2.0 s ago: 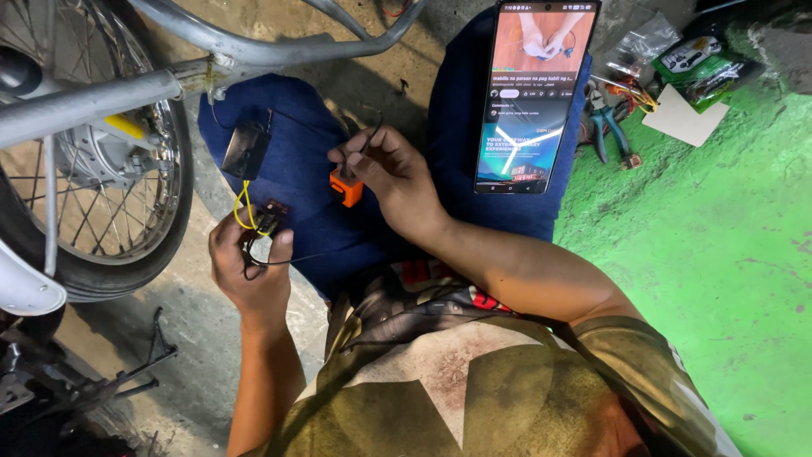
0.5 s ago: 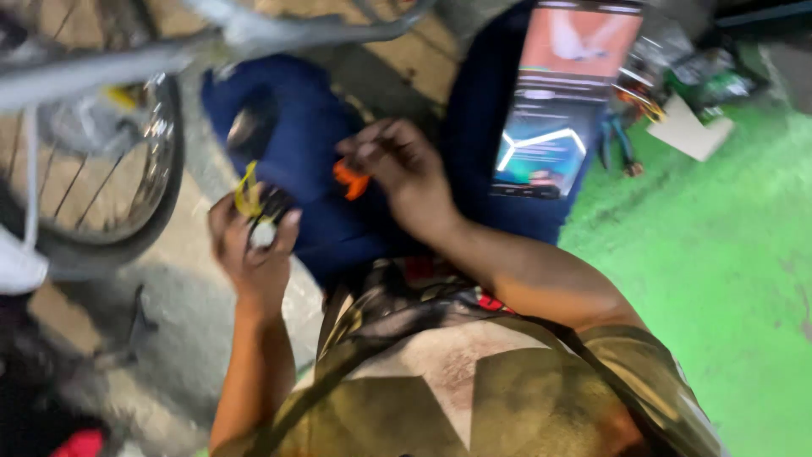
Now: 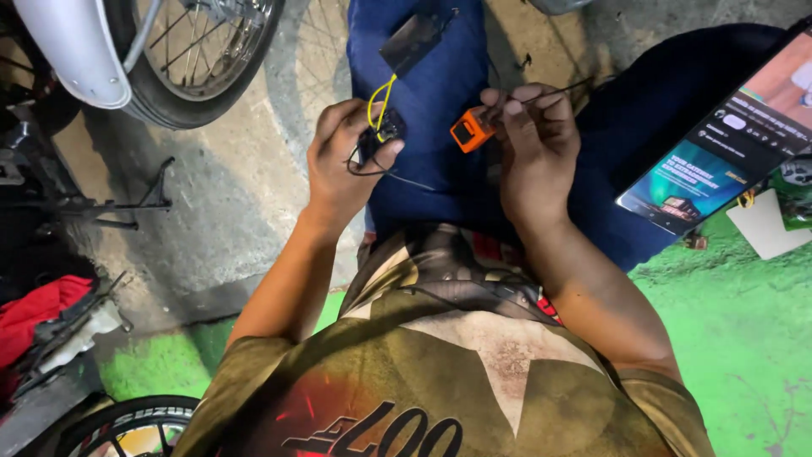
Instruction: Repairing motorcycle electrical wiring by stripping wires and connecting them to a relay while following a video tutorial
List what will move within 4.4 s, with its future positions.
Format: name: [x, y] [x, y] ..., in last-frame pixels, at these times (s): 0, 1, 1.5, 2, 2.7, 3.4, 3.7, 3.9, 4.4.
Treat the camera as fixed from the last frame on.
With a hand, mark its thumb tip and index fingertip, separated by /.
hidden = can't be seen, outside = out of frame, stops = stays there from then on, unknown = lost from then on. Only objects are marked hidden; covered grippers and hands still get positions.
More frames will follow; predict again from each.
orange relay with black wires: [472, 129] [494, 125] [496, 126] [495, 126] [493, 127] stops
left hand: [396, 139]/[378, 108] [409, 139]/[379, 96] [409, 139]/[380, 94] [409, 138]/[381, 93] [407, 141]/[379, 95] [412, 144]/[382, 97] [405, 144]/[375, 102] [401, 145]/[362, 105] [390, 149]/[348, 100]
right hand: [512, 103]/[521, 103] [523, 100]/[525, 91] [527, 100]/[525, 91] [525, 102]/[522, 92] [524, 101]/[522, 92] [525, 102]/[523, 94] [529, 100]/[524, 95] [542, 95]/[529, 97] [556, 93]/[528, 105]

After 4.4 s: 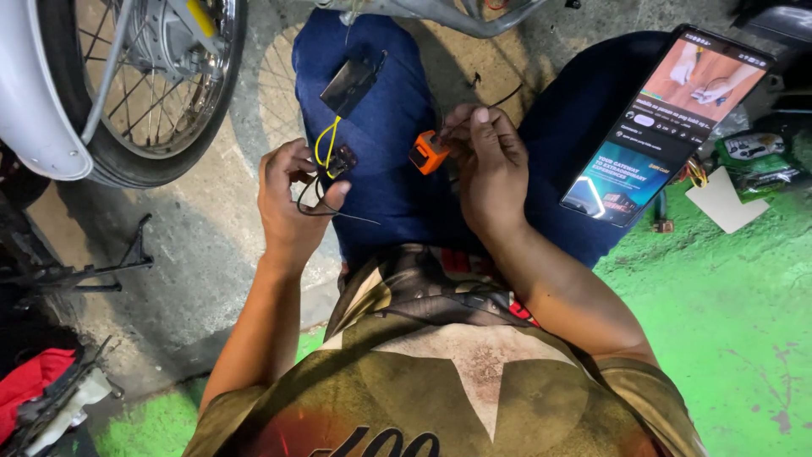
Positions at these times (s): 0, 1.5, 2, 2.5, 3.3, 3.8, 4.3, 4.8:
orange relay with black wires: [429, 151] [464, 144] hidden hidden hidden hidden hidden hidden
black module with yellow wires and socket: [335, 132] hidden [336, 164] stops
left hand: [344, 181]/[297, 141] [508, 111]/[506, 108] [515, 113]/[494, 100] [505, 51]/[445, 76] [498, 93]/[470, 70] [495, 133]/[532, 57] [473, 86]/[484, 86] [498, 78]/[423, 84]
right hand: [483, 111]/[463, 123] [483, 123]/[466, 121] [469, 126]/[460, 116] [464, 126]/[457, 106] [476, 122]/[463, 106] stops

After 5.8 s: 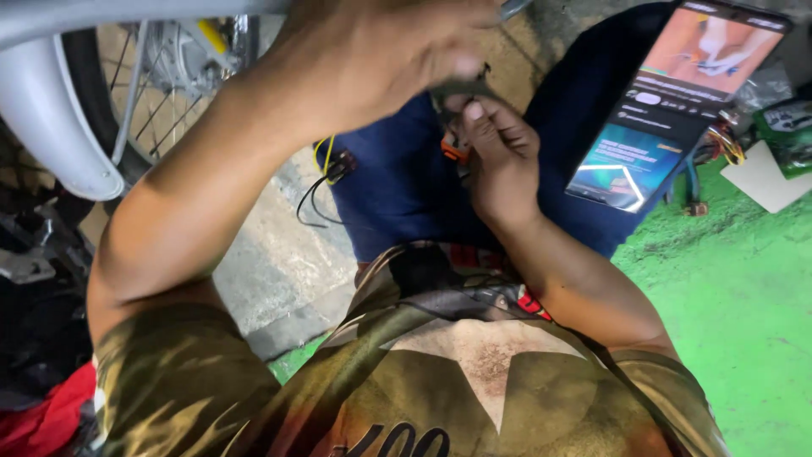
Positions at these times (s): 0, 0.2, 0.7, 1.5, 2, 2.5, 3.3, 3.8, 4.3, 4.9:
left hand: [471, 58]/[487, 12] [456, 99]/[489, 90] [466, 64]/[441, 55] [512, 89]/[450, 77] [512, 107]/[492, 50] [452, 103]/[464, 92] [476, 111]/[411, 123] [465, 99]/[478, 103] [461, 96]/[435, 103] [469, 133]/[493, 89]
right hand: [472, 107]/[451, 105] [469, 107]/[457, 130] [470, 112]/[447, 106] [461, 117]/[457, 101] [459, 126]/[453, 111] [472, 122]/[459, 109] [462, 127]/[471, 114] [474, 118]/[464, 117] [467, 120]/[462, 113] [475, 117]/[466, 117]

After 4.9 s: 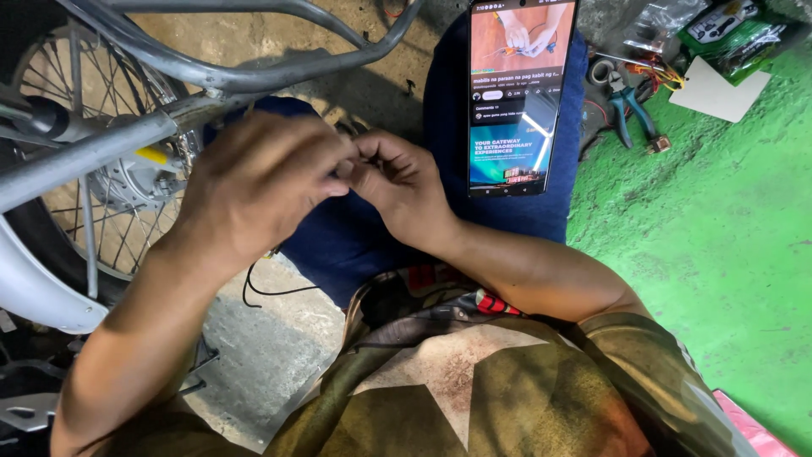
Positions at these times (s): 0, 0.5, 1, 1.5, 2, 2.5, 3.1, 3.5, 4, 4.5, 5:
left hand: [347, 181]/[340, 142] [314, 147]/[324, 160] [323, 158]/[300, 180] [315, 152]/[332, 151] [316, 159]/[315, 166] [319, 150]/[318, 166] [325, 149]/[327, 153] [326, 157]/[309, 172] [342, 159]/[323, 149] [338, 158]/[320, 162] [327, 162]/[333, 155]

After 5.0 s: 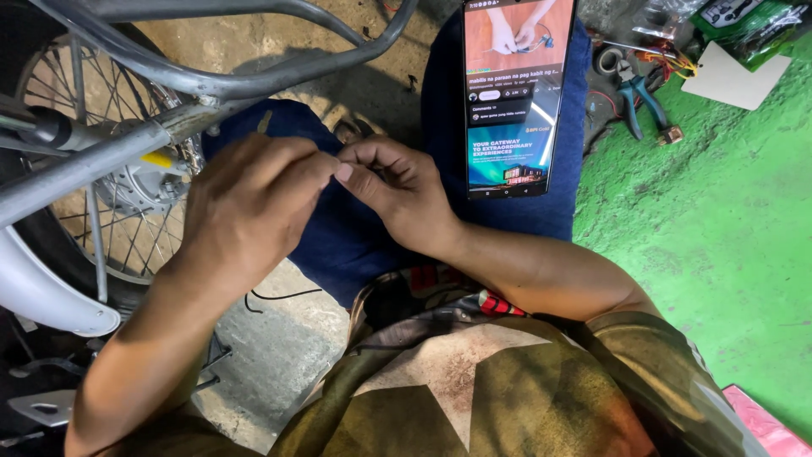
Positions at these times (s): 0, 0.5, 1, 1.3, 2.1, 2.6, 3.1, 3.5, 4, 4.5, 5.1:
left hand: [320, 168]/[326, 161] [327, 163]/[314, 164] [330, 169]/[329, 148] [329, 157]/[329, 156] [321, 160]/[316, 188] [315, 155]/[328, 164] [315, 180]/[310, 191] [314, 166]/[315, 176] [325, 159]/[318, 170] [305, 164]/[292, 172] [278, 152]/[247, 189]
right hand: [342, 170]/[340, 173] [341, 172]/[337, 172] [343, 171]/[339, 171] [342, 170]/[341, 176] [341, 171]/[338, 165] [346, 168]/[349, 175] [335, 181]/[333, 180] [340, 167]/[335, 168] [341, 173]/[336, 172] [332, 186]/[325, 170] [330, 197]/[318, 183]

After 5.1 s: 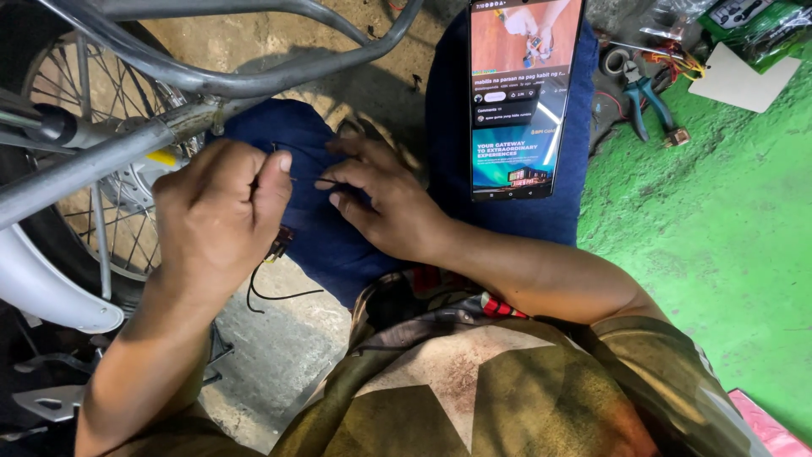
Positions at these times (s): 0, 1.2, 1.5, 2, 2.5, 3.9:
orange relay with black wires: hidden [359, 213] [349, 214] [347, 220] [350, 204] [362, 177]
black module with yellow wires and socket: [279, 240] [279, 240] [279, 240] [279, 240] [279, 240] [263, 209]
left hand: [280, 153]/[249, 191] [196, 178]/[192, 214] [133, 248]/[154, 263] [254, 279]/[223, 252] [206, 246]/[205, 225] [261, 193]/[241, 172]
right hand: [333, 198]/[320, 185] [338, 184]/[333, 157] [334, 185]/[332, 162] [333, 188]/[334, 176] [341, 175]/[344, 169] [358, 159]/[363, 157]

